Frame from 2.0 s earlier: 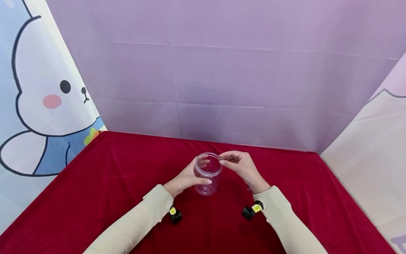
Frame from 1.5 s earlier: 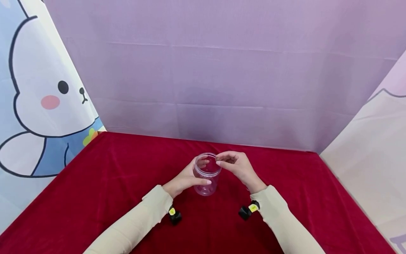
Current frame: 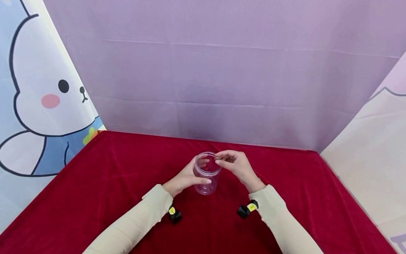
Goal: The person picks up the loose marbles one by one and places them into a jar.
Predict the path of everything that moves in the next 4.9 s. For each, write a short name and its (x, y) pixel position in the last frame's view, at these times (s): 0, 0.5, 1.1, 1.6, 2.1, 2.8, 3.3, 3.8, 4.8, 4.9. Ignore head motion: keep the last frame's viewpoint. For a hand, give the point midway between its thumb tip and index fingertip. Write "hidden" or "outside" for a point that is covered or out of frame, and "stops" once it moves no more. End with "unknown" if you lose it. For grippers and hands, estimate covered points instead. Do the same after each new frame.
right hand: (215, 159) (215, 159) (215, 159) (218, 160) (222, 162) (232, 166) (239, 170) (248, 173) (261, 180) (262, 181)

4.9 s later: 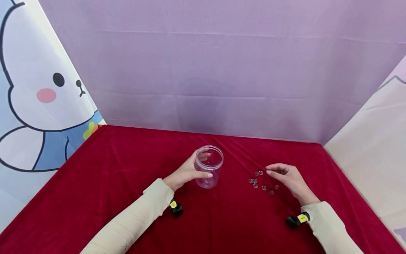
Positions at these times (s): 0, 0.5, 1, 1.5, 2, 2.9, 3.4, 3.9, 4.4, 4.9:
clear glass marble: (261, 173) (261, 173) (261, 173) (261, 173) (262, 168) (261, 171) (261, 172) (264, 169) (264, 168) (263, 165)

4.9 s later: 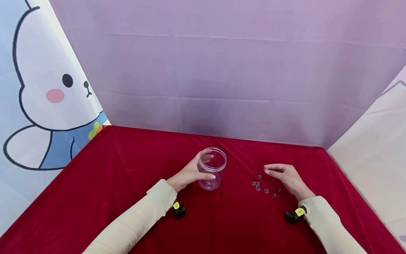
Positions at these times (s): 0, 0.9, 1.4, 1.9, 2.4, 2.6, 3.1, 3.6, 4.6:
clear glass marble: (266, 169) (261, 167) (258, 165) (254, 163) (250, 161) (249, 159) (247, 157) (244, 155) (235, 152)
right hand: (264, 169) (260, 167) (256, 165) (252, 163) (249, 161) (248, 160) (245, 158) (242, 156) (233, 152)

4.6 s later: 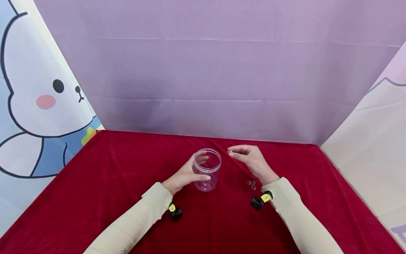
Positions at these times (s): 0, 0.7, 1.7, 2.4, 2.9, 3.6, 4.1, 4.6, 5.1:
clear glass marble: (230, 152) (221, 152) (219, 153) hidden hidden hidden hidden hidden hidden
right hand: (228, 152) (219, 153) (216, 153) (225, 154) (234, 158) (249, 164) (261, 170) (268, 175) (274, 180)

